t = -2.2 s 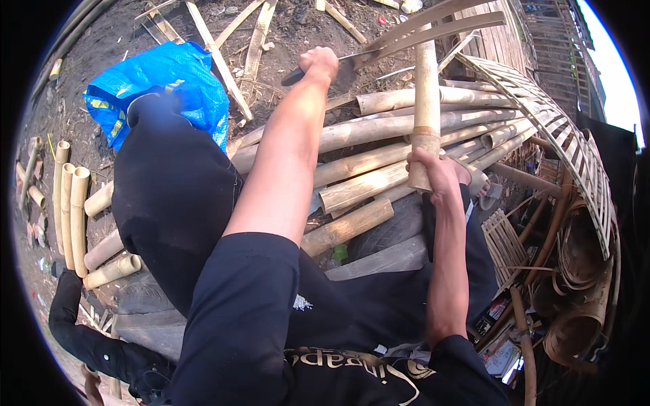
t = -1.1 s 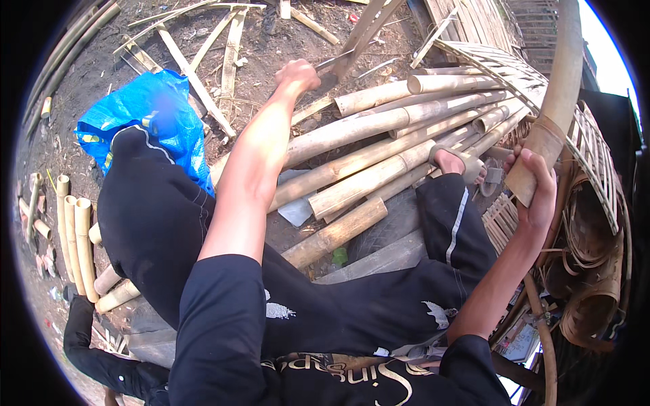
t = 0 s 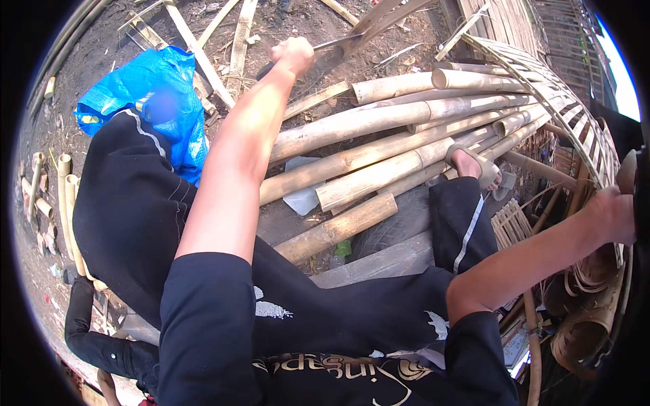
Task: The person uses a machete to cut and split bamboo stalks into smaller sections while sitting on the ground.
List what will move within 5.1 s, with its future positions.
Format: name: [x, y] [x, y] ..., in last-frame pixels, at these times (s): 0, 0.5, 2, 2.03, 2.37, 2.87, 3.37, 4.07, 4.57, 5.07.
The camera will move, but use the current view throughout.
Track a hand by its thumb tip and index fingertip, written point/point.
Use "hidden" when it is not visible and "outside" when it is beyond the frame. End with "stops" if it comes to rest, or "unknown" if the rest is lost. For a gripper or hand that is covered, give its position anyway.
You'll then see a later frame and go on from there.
machete with black handle: [330, 44] [322, 67] [136, 33] [118, 40] [108, 51] [95, 68] [83, 85] hidden hidden outside
bamboo pole mallet: [628, 173] [417, 107] [398, 183] stops
thick hollow bamboo section: [337, 228] [337, 228] [337, 228] [337, 228] [337, 228] [337, 228] [310, 232] [489, 67] [350, 76] [404, 16]
split bamboo strip: [374, 18] [300, 107] [278, 34] stops
split bamboo strip: [394, 18] [336, 164] [298, 21] [268, 20] hidden hidden hidden outside stops
left hand: [303, 56]/[298, 57] [302, 77]/[301, 76] outside outside unknown

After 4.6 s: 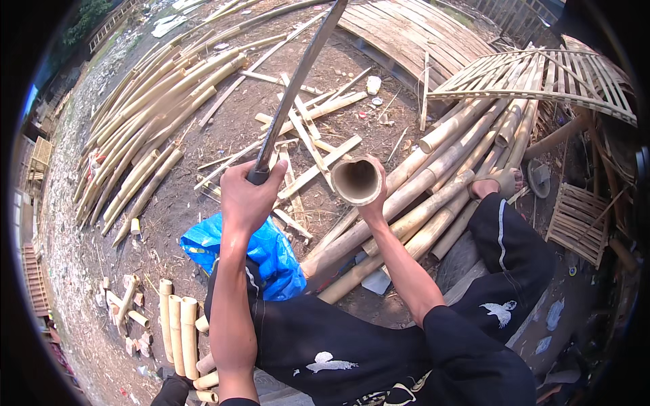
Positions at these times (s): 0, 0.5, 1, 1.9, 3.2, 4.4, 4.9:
machete with black handle: [299, 79] [357, 122] [361, 104] [341, 101] [373, 129] [318, 141] [351, 122]
bamboo pole mallet: [425, 209] [425, 209] [425, 209] [421, 211] [458, 132] [399, 148] [431, 163]
thick hollow bamboo section: [359, 183] [366, 136] [361, 134] [370, 145] [380, 159] [346, 164] [375, 160]
left hand: [287, 163]/[271, 191] [317, 173]/[298, 191] [318, 152]/[304, 158] [305, 153]/[292, 165] [341, 162]/[333, 158] [275, 176]/[266, 167] [316, 138]/[306, 128]
right hand: [350, 178]/[371, 157] [346, 160]/[372, 139] [353, 162]/[381, 136] [389, 228]/[389, 238] [476, 189]/[480, 185] [417, 220]/[419, 213] [432, 204]/[432, 203]

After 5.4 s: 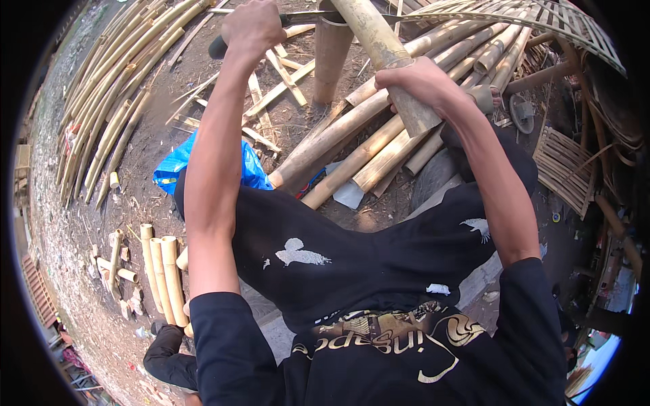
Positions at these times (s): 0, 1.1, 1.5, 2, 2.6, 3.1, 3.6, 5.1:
machete with black handle: [303, 18] [332, 18] [293, 40] [323, 34] [312, 29] [301, 31] [313, 31] [294, 46]
bamboo pole mallet: [381, 46] outside [345, 60] [539, 19] [512, 3] [411, 48] outside [325, 66]
thick hollow bamboo section: [331, 53] [340, 49] [320, 64] [334, 55] [332, 51] [324, 51] [333, 52] [334, 46]
left hand: [276, 28]/[272, 23] [269, 4]/[268, 21] [270, 19]/[266, 36] [282, 25]/[275, 41] [276, 15]/[264, 17] [274, 13]/[268, 29] [234, 27]/[244, 38] [265, 30]/[269, 48]
right hand: [385, 77]/[392, 83] outside/[429, 5] [365, 107]/[373, 107] outside [482, 28]/[481, 35] [410, 90]/[412, 96] outside [333, 109]/[344, 113]

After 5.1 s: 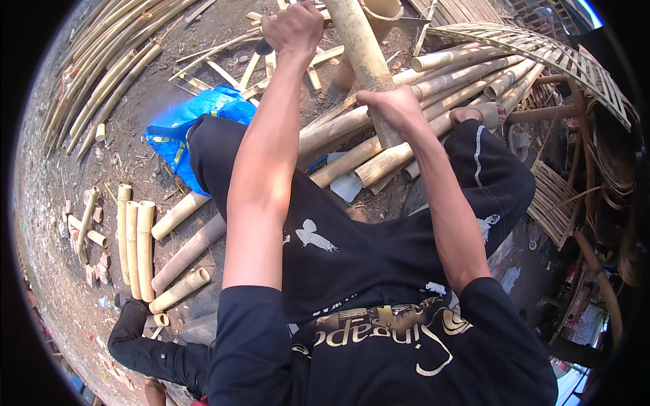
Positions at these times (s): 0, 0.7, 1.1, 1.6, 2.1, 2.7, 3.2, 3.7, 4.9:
machete with black handle: [330, 25] [348, 24] [373, 23] [345, 17] [367, 17] [361, 18] [358, 17] [357, 18] [341, 28]
bamboo pole mallet: [364, 51] [377, 40] [542, 34] [381, 46] [590, 63] [530, 43] [435, 58] [564, 63] [373, 27]
thick hollow bamboo section: [370, 36] [394, 37] [387, 43] [385, 27] [385, 33] [377, 34] [380, 33] [373, 41] [367, 38]
left hand: [307, 2]/[303, 22] [319, 8]/[312, 24] [329, 4]/[315, 20] [317, 6]/[314, 24] [300, 9]/[312, 19] [304, 6]/[299, 18] [301, 4]/[293, 16] [303, 6]/[296, 21] [291, 2]/[301, 23]
right hand: [362, 94]/[369, 101] [370, 83]/[371, 89] [536, 3]/[520, 4] [391, 115]/[397, 118] [564, 39]/[554, 40] [516, 50]/[511, 55] [411, 97]/[410, 103] [545, 43]/[539, 42] [373, 59]/[377, 69]

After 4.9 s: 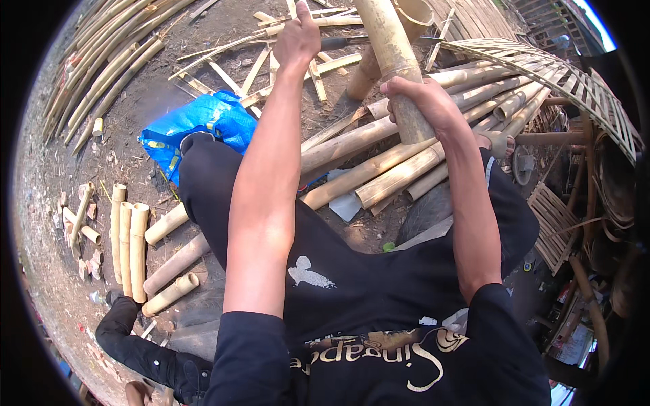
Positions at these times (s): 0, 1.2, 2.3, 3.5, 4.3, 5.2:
machete with black handle: [353, 40] [384, 33] [388, 42] [368, 42] [370, 51] [358, 59]
bamboo pole mallet: [391, 46] [526, 39] [488, 78] [456, 80] [575, 98] [434, 103]
thick hollow bamboo section: [381, 53] [390, 56] [408, 51] [388, 58] [398, 48] [387, 64]
left hand: [300, 7]/[310, 31] [316, 24]/[316, 39] [339, 43]/[332, 45] [332, 54]/[315, 49] [341, 60]/[331, 59] [335, 64]/[327, 61]
right hand: [388, 84]/[391, 94] [459, 70]/[463, 67] [473, 109]/[470, 113] [444, 110]/[443, 116] [558, 77]/[553, 71] [426, 133]/[428, 134]

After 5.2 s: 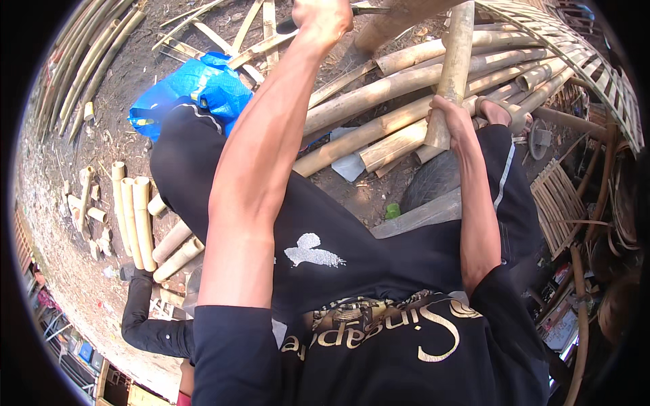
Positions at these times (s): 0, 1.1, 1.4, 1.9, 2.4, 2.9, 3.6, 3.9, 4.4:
machete with black handle: [366, 10] [278, 19] [321, 10] [390, 3] outside [385, 12] [390, 13] [393, 5] [393, 4]
bamboo pole mallet: [455, 66] [444, 49] [440, 44] [496, 41] outside [424, 16] [436, 29] [602, 55] outside
thick hollow bamboo section: [401, 18] [377, 32] [364, 20] outside outside outside outside outside outside
left hand: [338, 16]/[329, 13] [331, 7]/[322, 5] [299, 24]/[290, 22] [364, 2]/[360, 2] [353, 8]/outside [358, 12]/[362, 14] [361, 15]/[367, 12] [366, 13]/[367, 11] [376, 18]/[373, 12]

